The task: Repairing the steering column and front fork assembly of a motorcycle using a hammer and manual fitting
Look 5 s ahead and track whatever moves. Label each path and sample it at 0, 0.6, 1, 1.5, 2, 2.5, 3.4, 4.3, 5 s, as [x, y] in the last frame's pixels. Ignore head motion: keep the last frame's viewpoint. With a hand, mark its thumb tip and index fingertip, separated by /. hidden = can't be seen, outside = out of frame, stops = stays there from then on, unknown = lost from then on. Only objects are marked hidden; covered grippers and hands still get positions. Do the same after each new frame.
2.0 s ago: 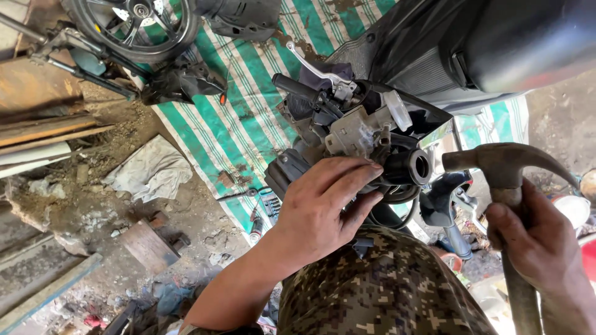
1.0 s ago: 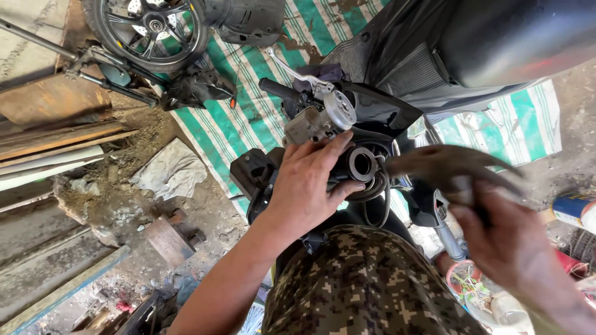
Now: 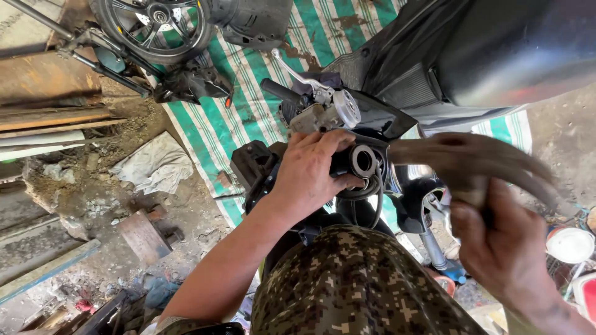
claw hammer with wooden handle: [472, 194] [433, 173] [456, 178] [438, 203] [491, 225] [560, 19] [583, 44] [583, 44] [575, 23]
left hand: [360, 187]/[350, 138] [356, 187]/[355, 123] [358, 186]/[352, 120] [364, 184]/[363, 159] [365, 171]/[360, 158] [412, 265]/[404, 249] [294, 304]/[286, 285] [326, 308]/[329, 283] [382, 305]/[373, 285]
right hand: [449, 206]/[460, 213] [437, 181]/[433, 169] [431, 193]/[437, 193] [431, 213]/[442, 188] [480, 225]/[489, 203] [549, 41]/[553, 23] [371, 247]/[368, 231] [381, 290]/[383, 271] outside

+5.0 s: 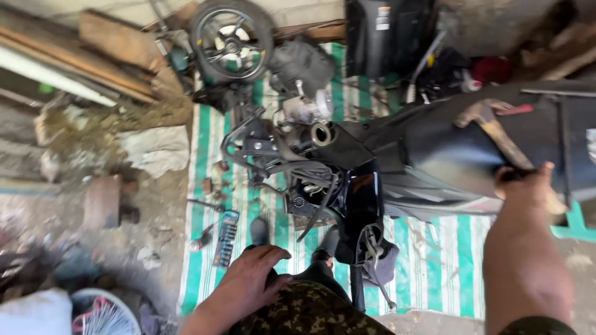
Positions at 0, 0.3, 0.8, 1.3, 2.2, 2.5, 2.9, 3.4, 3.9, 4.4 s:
claw hammer with wooden handle: [508, 147] [505, 142] [457, 205] [381, 73] [358, 55] [361, 53] [362, 58] [362, 55] [360, 43] [367, 67]
left hand: [291, 277]/[290, 258] [288, 258]/[285, 241] [264, 159]/[273, 145] [299, 149]/[307, 111] [320, 150]/[319, 109] [317, 150]/[322, 116] [309, 149]/[326, 117] [314, 156]/[329, 115] [312, 157]/[332, 116] [317, 165]/[334, 105]
right hand: [552, 154]/[529, 152] [549, 158]/[537, 151] [480, 202]/[468, 203] [385, 132]/[373, 138] [355, 99]/[353, 115] [346, 103]/[352, 110] [348, 98]/[354, 107] [345, 95]/[352, 104] [341, 91]/[351, 98] [351, 104]/[354, 112]

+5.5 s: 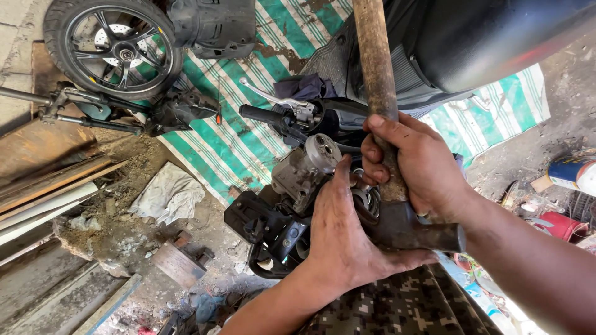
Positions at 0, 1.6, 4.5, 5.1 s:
claw hammer with wooden handle: [382, 112] outside hidden hidden
worn steel bearing race ring: [365, 200] [365, 200] [365, 200] [188, 82]
left hand: [429, 257]/[342, 160] [403, 226]/[365, 180] [213, 190]/[224, 189] unknown
right hand: [371, 119]/[370, 130] outside [200, 93]/[200, 91] [189, 80]/[191, 79]

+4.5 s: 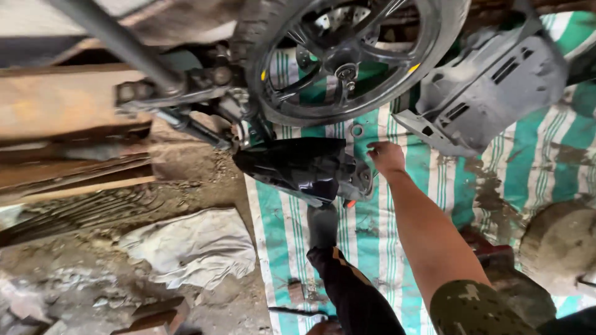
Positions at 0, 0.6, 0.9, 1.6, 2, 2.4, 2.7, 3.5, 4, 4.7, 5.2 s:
worn steel bearing race ring: [358, 130] [358, 123] [430, 201] hidden hidden outside outside outside outside outside outside
right hand: [370, 153]/[368, 147] [364, 124]/[364, 122] [439, 206]/[434, 207] unknown

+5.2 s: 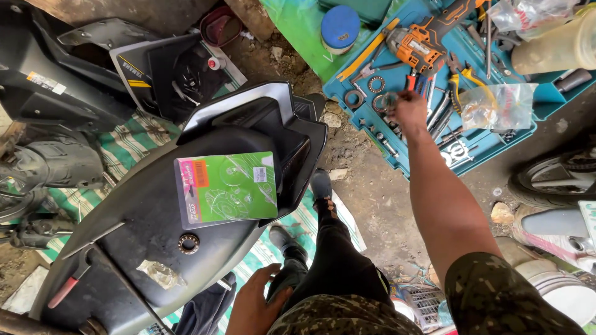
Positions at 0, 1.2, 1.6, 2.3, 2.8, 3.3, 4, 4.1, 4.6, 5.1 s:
worn steel bearing race ring: [388, 101] [390, 88] [390, 88] [390, 88] [390, 88] hidden hidden hidden hidden hidden
shiny steel ring with ball bearings: [189, 243] [189, 243] [190, 241] [147, 305] outside outside outside outside outside outside
left hand: [290, 290]/[281, 266] outside/[242, 320] outside outside outside outside outside outside outside outside
right hand: [395, 95]/[391, 92] [290, 258]/[287, 254] [200, 237]/[200, 211] [169, 292]/[157, 277] outside outside outside outside outside outside

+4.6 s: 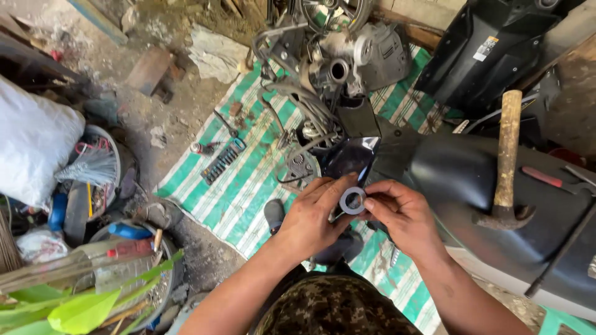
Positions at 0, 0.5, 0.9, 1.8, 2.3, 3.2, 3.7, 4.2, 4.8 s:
shiny steel ring with ball bearings: [353, 200] [333, 151] [339, 141] [331, 70] [335, 67] [342, 69] [347, 65] [341, 62] [338, 42]
left hand: [353, 215]/[355, 177] [335, 172]/[344, 133] [333, 161]/[345, 131] [275, 206]/[265, 186] [267, 217]/[261, 200] [220, 191]/[225, 175] [275, 27]/[290, 22] [368, 76]/[378, 74] [353, 77]/[357, 87]
right hand: [363, 204]/[363, 190] [336, 177]/[346, 151] [332, 166]/[341, 143] [340, 93]/[346, 69] [349, 88]/[350, 61] [347, 89]/[366, 77] [355, 94]/[370, 88] [347, 97]/[363, 92] [342, 77]/[351, 86]

